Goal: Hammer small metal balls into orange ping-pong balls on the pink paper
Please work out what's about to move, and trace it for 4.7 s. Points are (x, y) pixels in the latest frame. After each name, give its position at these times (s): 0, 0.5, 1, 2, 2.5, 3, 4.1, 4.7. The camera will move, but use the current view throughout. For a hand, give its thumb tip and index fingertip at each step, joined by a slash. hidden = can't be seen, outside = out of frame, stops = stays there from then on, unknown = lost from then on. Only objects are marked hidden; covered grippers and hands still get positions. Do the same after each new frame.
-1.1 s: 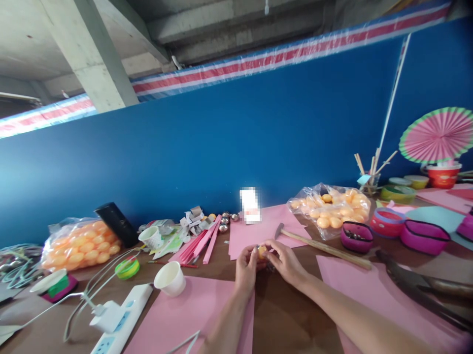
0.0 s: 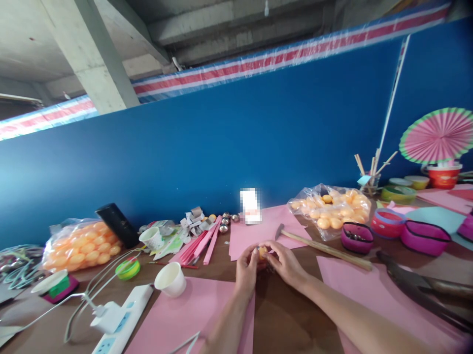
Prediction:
left hand: (257, 250)/(260, 245) (256, 249)/(255, 242) stops
right hand: (266, 253)/(261, 246) (273, 243)/(268, 239) (271, 251)/(269, 254) (270, 258)/(269, 262) (268, 256)/(268, 259) stops

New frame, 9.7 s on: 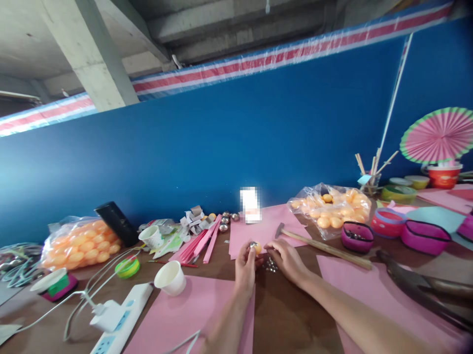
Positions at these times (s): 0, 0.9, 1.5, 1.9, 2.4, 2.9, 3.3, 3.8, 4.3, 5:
left hand: (255, 247)/(252, 239) (260, 250)/(256, 240) (261, 251)/(256, 240) (261, 251)/(256, 241) (262, 252)/(256, 241) (261, 252)/(256, 240) (261, 252)/(255, 239) (262, 253)/(256, 239) stops

